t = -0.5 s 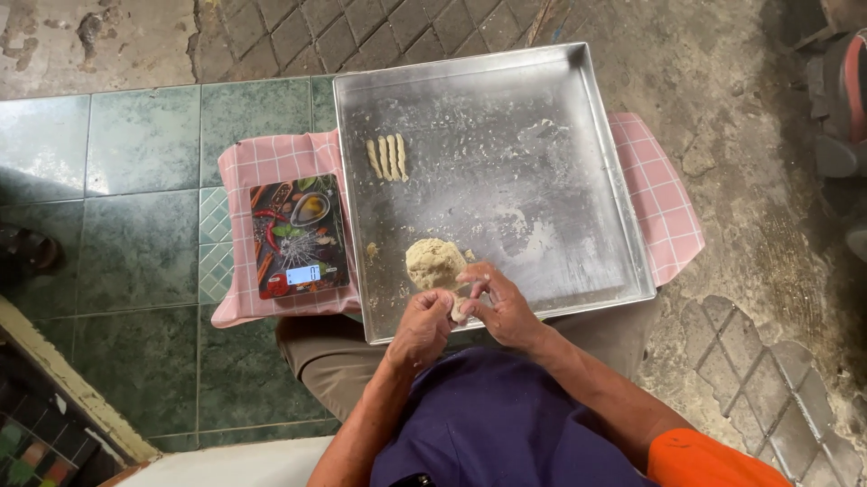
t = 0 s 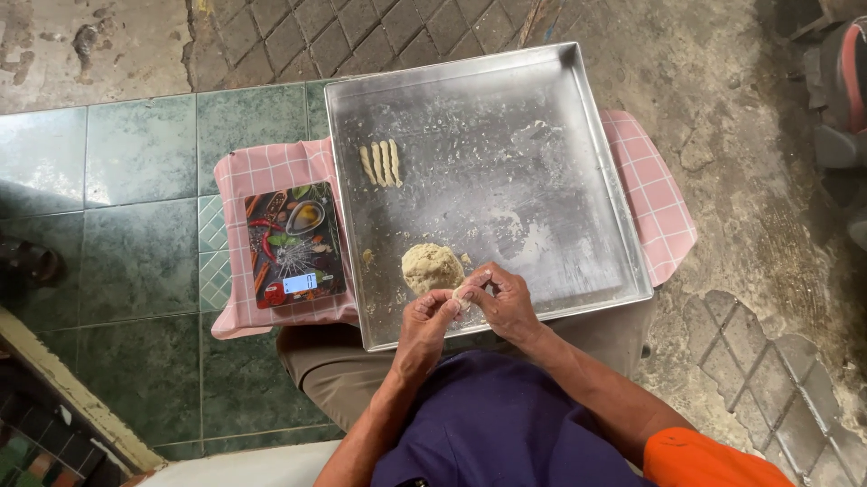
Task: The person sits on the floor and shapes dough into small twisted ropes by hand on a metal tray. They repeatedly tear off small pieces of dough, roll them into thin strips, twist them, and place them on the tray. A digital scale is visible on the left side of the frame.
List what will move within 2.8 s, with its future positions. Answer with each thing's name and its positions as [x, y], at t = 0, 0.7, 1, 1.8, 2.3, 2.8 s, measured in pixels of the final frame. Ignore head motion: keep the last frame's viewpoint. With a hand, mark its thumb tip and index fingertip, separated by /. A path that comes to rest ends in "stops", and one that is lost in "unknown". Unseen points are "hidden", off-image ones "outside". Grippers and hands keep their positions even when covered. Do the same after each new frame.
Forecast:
small piece of dough: [461, 299] [455, 295] [456, 293] [454, 293] [444, 284] [447, 287]
left hand: [460, 300]/[462, 298] [451, 293]/[454, 292] [463, 298]/[456, 290] [454, 296]/[462, 305] [446, 286]/[446, 280] [443, 291]/[440, 302]
right hand: [461, 290]/[468, 287] [461, 284]/[461, 283] [455, 291]/[454, 288] [460, 281]/[459, 291] [447, 283]/[446, 281] [441, 296]/[432, 282]

